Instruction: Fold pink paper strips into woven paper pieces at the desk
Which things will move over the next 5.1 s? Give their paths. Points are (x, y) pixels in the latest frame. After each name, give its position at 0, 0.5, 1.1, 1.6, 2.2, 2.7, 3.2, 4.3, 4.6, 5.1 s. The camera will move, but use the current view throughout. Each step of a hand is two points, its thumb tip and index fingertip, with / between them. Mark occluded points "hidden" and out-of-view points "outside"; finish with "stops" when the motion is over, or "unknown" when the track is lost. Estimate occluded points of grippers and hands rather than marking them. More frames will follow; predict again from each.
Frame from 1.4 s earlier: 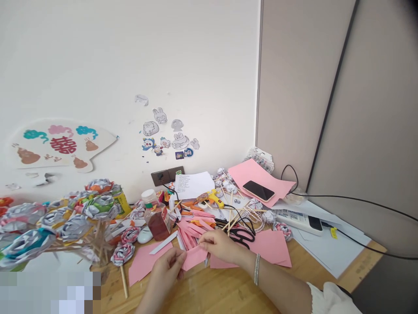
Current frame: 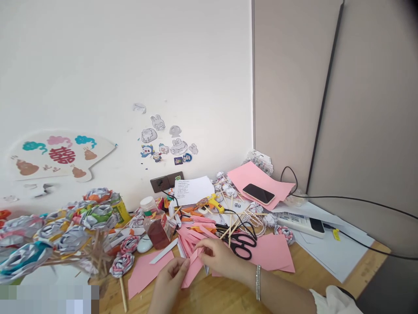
pink paper piece: (192, 268) (193, 265) (197, 261) (196, 277) (187, 260) (193, 253) (193, 254) (191, 259) (191, 258) (193, 262)
left hand: (192, 259)/(189, 273) (191, 258)/(190, 272) (195, 260)/(195, 271) (200, 265)/(195, 286) (194, 260)/(189, 267) (186, 255)/(186, 255) (187, 255)/(186, 259) (185, 254)/(185, 260) (189, 258)/(189, 261) (191, 259)/(192, 263)
right hand: (201, 254)/(194, 252) (204, 246)/(193, 244) (201, 248)/(197, 246) (198, 261)/(191, 261) (196, 260)/(197, 259) (202, 246)/(200, 244) (200, 248)/(198, 247) (201, 250)/(196, 251) (200, 250)/(196, 250) (199, 255)/(198, 258)

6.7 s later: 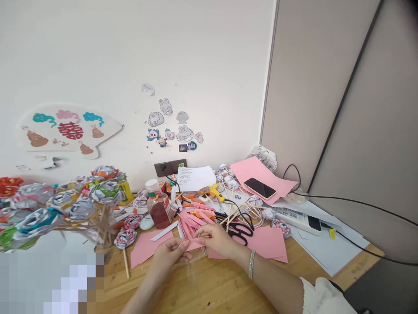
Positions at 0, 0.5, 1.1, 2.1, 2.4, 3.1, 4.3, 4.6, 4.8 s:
left hand: (191, 241)/(190, 246) (191, 240)/(188, 247) (193, 242)/(192, 245) (194, 244)/(193, 250) (192, 241)/(192, 242) (191, 241)/(190, 235) (173, 233)/(174, 244) (185, 237)/(185, 245) (189, 239)/(188, 249)
right hand: (195, 241)/(193, 240) (195, 240)/(193, 239) (199, 240)/(194, 242) (197, 243)/(194, 246) (200, 239)/(193, 236) (196, 239)/(194, 236) (192, 248)/(191, 250) (191, 245)/(194, 247) (192, 243)/(192, 250)

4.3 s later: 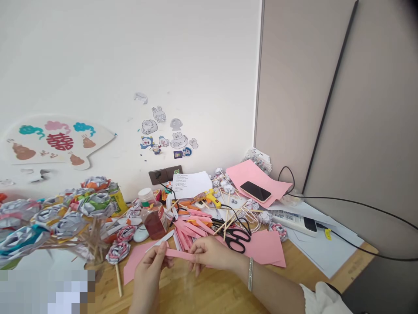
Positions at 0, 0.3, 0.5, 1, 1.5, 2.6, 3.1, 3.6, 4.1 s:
left hand: (167, 244)/(169, 256) (180, 247)/(181, 255) (185, 249)/(185, 260) (185, 248)/(186, 259) (189, 249)/(190, 260) (191, 252)/(193, 268) (181, 250)/(188, 273) (173, 246)/(178, 265) (169, 244)/(173, 257)
right hand: (188, 259)/(187, 261) (187, 256)/(190, 257) (187, 253)/(189, 261) (188, 254)/(191, 262) (189, 257)/(191, 265) (188, 260)/(196, 268) (187, 266)/(194, 274) (187, 263)/(195, 274) (189, 252)/(192, 265)

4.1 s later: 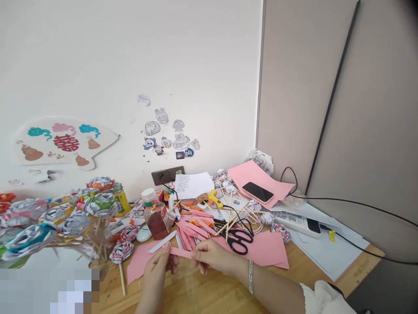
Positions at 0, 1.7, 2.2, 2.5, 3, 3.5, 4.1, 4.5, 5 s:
pink paper piece: (182, 253) (195, 233) (193, 232) hidden hidden hidden hidden hidden hidden
white paper strip: (163, 242) (162, 241) (163, 242) (185, 245) (188, 251) (189, 251) (186, 253) stops
left hand: (172, 244)/(176, 257) (161, 248)/(162, 252) (161, 245)/(163, 247) (174, 249)/(175, 251) (182, 252)/(185, 250) (184, 252)/(186, 246) (182, 252)/(175, 261) (182, 256)/(172, 268) (180, 251)/(177, 267)
right hand: (191, 253)/(195, 265) (208, 242)/(209, 247) (203, 243)/(205, 247) (197, 247)/(196, 229) (192, 250)/(186, 250) (191, 254)/(187, 243) (194, 252)/(199, 257) (194, 253)/(199, 259) (197, 247)/(198, 254)

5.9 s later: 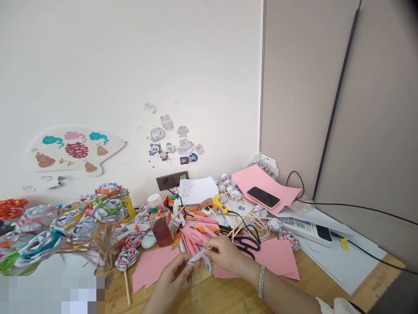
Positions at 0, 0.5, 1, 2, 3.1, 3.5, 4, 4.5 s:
white paper strip: (197, 256) (190, 258) (196, 260) (196, 262) (193, 266) (193, 263) (195, 259) (196, 254)
left hand: (195, 262)/(195, 269) (190, 257)/(191, 260) (193, 269)/(198, 264) (193, 265)/(197, 271) (185, 282)/(196, 276) (190, 278)/(201, 278) (192, 278)/(201, 265) (191, 259)/(191, 270)
right hand: (205, 252)/(206, 258) (200, 261)/(201, 267) (200, 266)/(200, 275) (201, 267)/(200, 270) (204, 274)/(198, 273) (206, 276)/(201, 278) (202, 271)/(198, 272) (204, 254)/(200, 263)

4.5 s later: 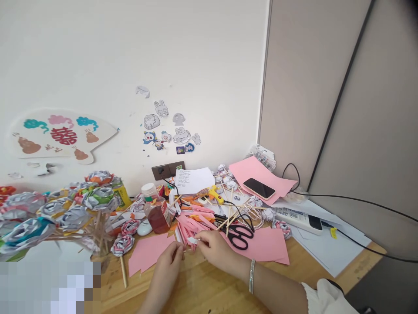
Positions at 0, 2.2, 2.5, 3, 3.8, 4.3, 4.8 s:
pink paper piece: (150, 251) hidden (176, 249) (190, 259) (193, 265) (196, 262) (198, 252)
right hand: (199, 242)/(194, 250) (209, 225)/(200, 219) (196, 242)/(190, 243) (191, 253)/(195, 248) (194, 239)/(195, 241) (196, 238)/(198, 240) (200, 233)/(201, 234)

